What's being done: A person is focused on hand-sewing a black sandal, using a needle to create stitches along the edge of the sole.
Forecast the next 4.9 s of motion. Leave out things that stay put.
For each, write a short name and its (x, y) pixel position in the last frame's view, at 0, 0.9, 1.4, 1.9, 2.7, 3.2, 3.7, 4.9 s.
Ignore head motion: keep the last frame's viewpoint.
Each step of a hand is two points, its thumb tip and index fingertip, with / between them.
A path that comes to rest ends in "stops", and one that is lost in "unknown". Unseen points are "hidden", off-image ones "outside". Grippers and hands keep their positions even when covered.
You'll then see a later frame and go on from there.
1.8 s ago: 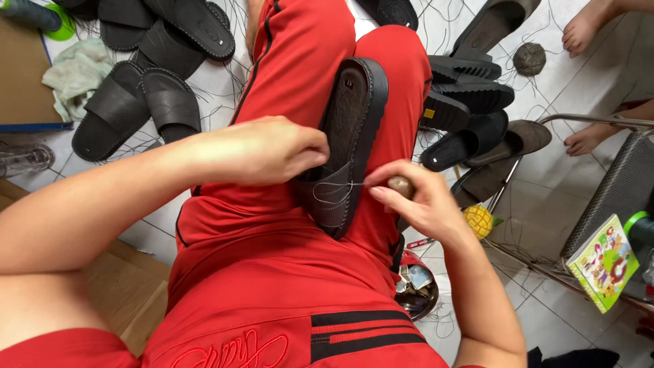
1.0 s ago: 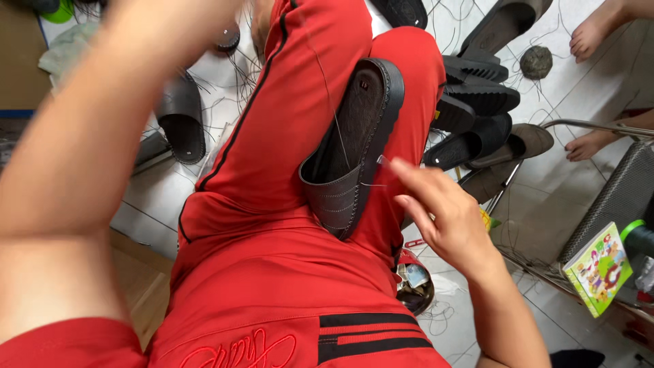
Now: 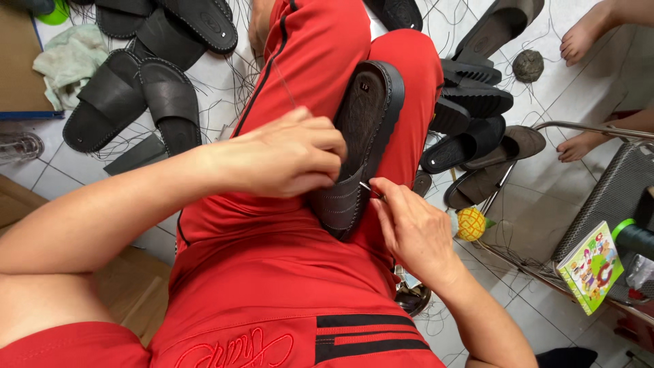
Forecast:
sewing awl with wooden handle: (374, 191) (405, 201) (421, 206) (424, 193) (371, 182) (378, 186) (369, 187) (388, 188)
thin gray sewing thread: (286, 87) (379, 168) (371, 184) (371, 186) (322, 117) (318, 112) (261, 139) (259, 126)
left hand: (334, 190)/(329, 184) (368, 168)/(357, 166) (309, 190)/(297, 197) (262, 67)/(262, 72) (353, 224)/(368, 196) (350, 194)/(349, 182) (343, 186)/(349, 179) (333, 182)/(354, 151)
right hand: (376, 207)/(374, 185) (440, 238)/(435, 228) (414, 233)/(410, 188) (405, 206)/(407, 176) (385, 200)/(375, 188) (380, 198)/(379, 187) (383, 201)/(371, 178) (398, 208)/(377, 187)

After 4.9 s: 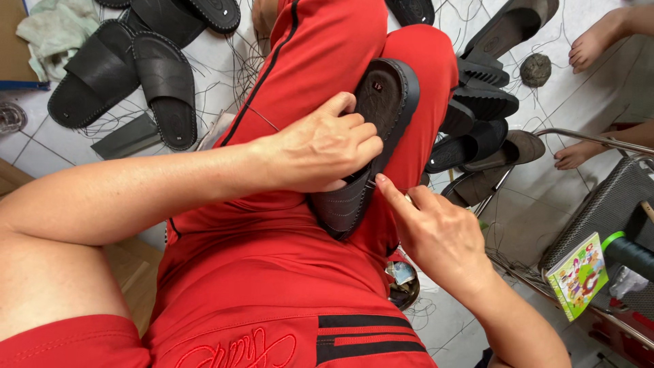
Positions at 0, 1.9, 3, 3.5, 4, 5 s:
sewing awl with wooden handle: (393, 192) hidden (383, 188) (371, 193) (377, 190) (428, 202)
thin gray sewing thread: (264, 119) (386, 199) (355, 143) (337, 92) (268, 114) (388, 187)
left hand: (337, 181)/(362, 152) (338, 169)/(329, 181) (333, 77)/(291, 79) (359, 193)/(358, 188) (351, 180)/(359, 177) (328, 175)/(328, 171)
right hand: (402, 214)/(382, 191) (592, 280)/(596, 267) (404, 216)/(392, 187) (385, 212)/(373, 192) (378, 207)/(376, 181) (606, 242)/(609, 257)

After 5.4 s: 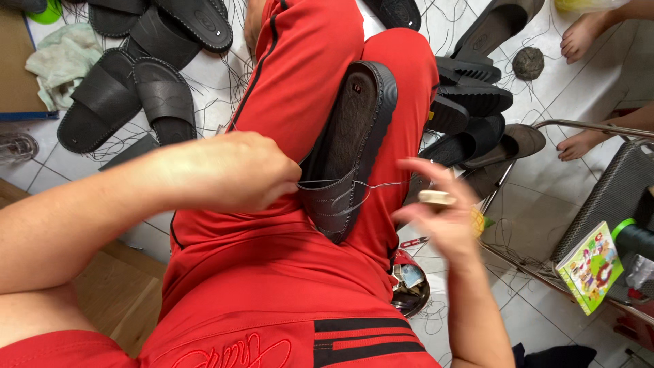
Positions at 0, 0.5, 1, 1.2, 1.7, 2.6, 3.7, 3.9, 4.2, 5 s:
sewing awl with wooden handle: (435, 199) (406, 205) (397, 187) (374, 184) (367, 179) (389, 191) (415, 201) (405, 204) (595, 219) (406, 180)
thin gray sewing thread: (353, 188) (356, 183) (340, 135) (324, 106) (324, 106) hidden (271, 127) (296, 141) (362, 182) (358, 127)
left hand: (291, 192)/(272, 194) (335, 106)/(353, 133) (337, 22)/(336, 23) (330, 174)/(320, 168) (355, 222)/(363, 194) (334, 193)/(327, 192) (368, 214)/(363, 214) (356, 229)/(340, 229) (323, 156)/(327, 150) (367, 13)/(356, 21)
right hand: (390, 215)/(408, 170) (380, 234)/(377, 190) (399, 201)/(390, 179) (391, 204)/(375, 183) (390, 202)/(374, 186) (377, 196)/(376, 168) (383, 215)/(386, 218) (373, 217)/(369, 210) (570, 205)/(577, 204) (371, 185)/(371, 184)

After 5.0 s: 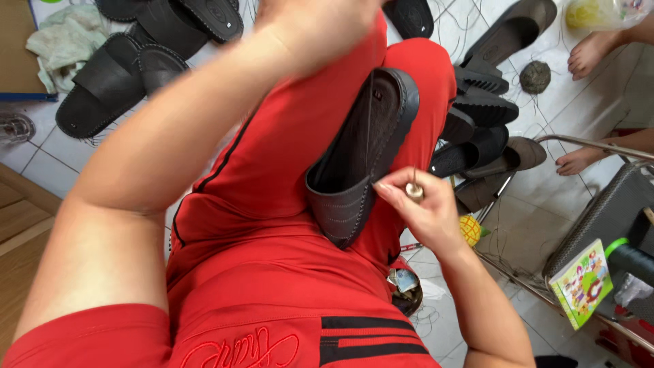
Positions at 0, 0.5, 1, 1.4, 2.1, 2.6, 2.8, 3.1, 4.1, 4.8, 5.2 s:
sewing awl with wooden handle: (414, 189) (372, 184) (381, 191) (375, 186) (399, 196) (416, 203) (416, 189) (386, 181) (376, 180) (380, 187) (427, 205)
thin gray sewing thread: (369, 133) (327, 121) (296, 83) (271, 120) (393, 190) (371, 186) (368, 132) (364, 126) (348, 104) (304, 105) (282, 133)
left hand: (388, 19)/(376, 25) (347, 209)/(342, 201) (342, 183)/(333, 178) (344, 189)/(359, 177) (347, 224)/(341, 225) (367, 134)/(364, 152) outside/(322, 18) unknown
right hand: (378, 192)/(378, 190) (400, 216)/(378, 190) (383, 209)/(379, 184) (400, 217)/(382, 185) (479, 225)/(472, 224) (390, 224)/(386, 198) (394, 199)/(384, 198) (408, 208)/(395, 181) (388, 198)/(381, 187) (387, 200)/(383, 180) (430, 208)/(410, 180)

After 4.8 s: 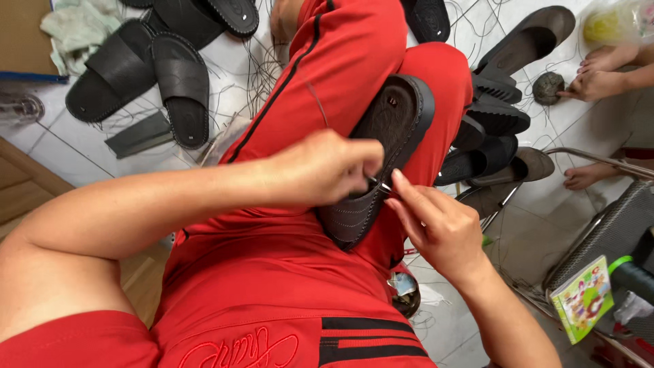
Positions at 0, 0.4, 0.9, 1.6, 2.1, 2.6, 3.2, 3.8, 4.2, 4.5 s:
sewing awl with wooden handle: (389, 191) (436, 212) (435, 203) (434, 191) (477, 185) (391, 185) (393, 179) (392, 181) (448, 199) (432, 189)
thin gray sewing thread: (318, 104) (294, 131) (413, 193) (388, 189) (392, 188) (364, 150) (331, 91) (330, 86) (384, 180) (368, 165)
left hand: (363, 187)/(372, 179) (410, 190)/(396, 193) (363, 227)/(357, 226) (378, 189)/(365, 206) (387, 68)/(377, 64) (393, 97)/(367, 96) (369, 185)/(384, 158) (357, 183)/(374, 170) (339, 160)/(363, 153) (361, 158)/(349, 164)
right hand: (395, 204)/(393, 183) (439, 215)/(420, 185) (469, 225)/(468, 220) (404, 192)/(399, 189) (436, 195)/(439, 194) (417, 211)/(397, 184) (401, 198)/(393, 189) (413, 208)/(399, 175) (450, 218)/(422, 196) (387, 177)/(384, 164)

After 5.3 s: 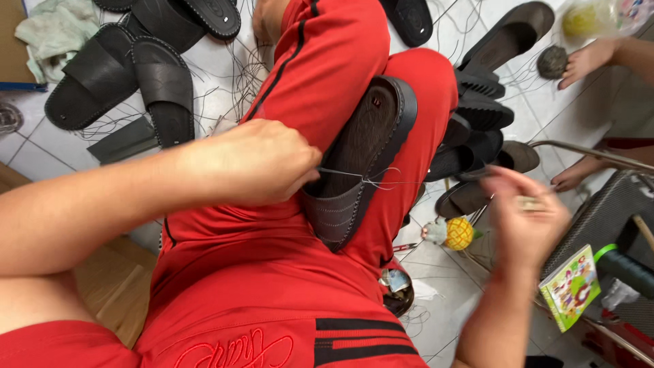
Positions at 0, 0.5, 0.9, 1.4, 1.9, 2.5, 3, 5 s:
sewing awl with wooden handle: (529, 204) (425, 182) (390, 171) (379, 176) (387, 184) (392, 194) (418, 185) (389, 181)
thin gray sewing thread: (378, 181) (372, 174) (334, 124) (298, 84) (297, 94) (351, 161) (355, 159) (334, 121)
left hand: (314, 182)/(294, 173) (407, 11)/(407, 40) (351, 114)/(338, 112) (352, 184)/(367, 143) (361, 185)/(355, 166) (324, 137)/(340, 136) (339, 148)/(326, 157) (283, 24)/(278, 40)
right hand: (494, 184)/(498, 172) (390, 190)/(386, 188) (407, 203)/(398, 176) (412, 208)/(387, 175) (385, 202)/(386, 189) (380, 205)/(369, 177) (383, 170)/(379, 160) (401, 205)/(390, 171)

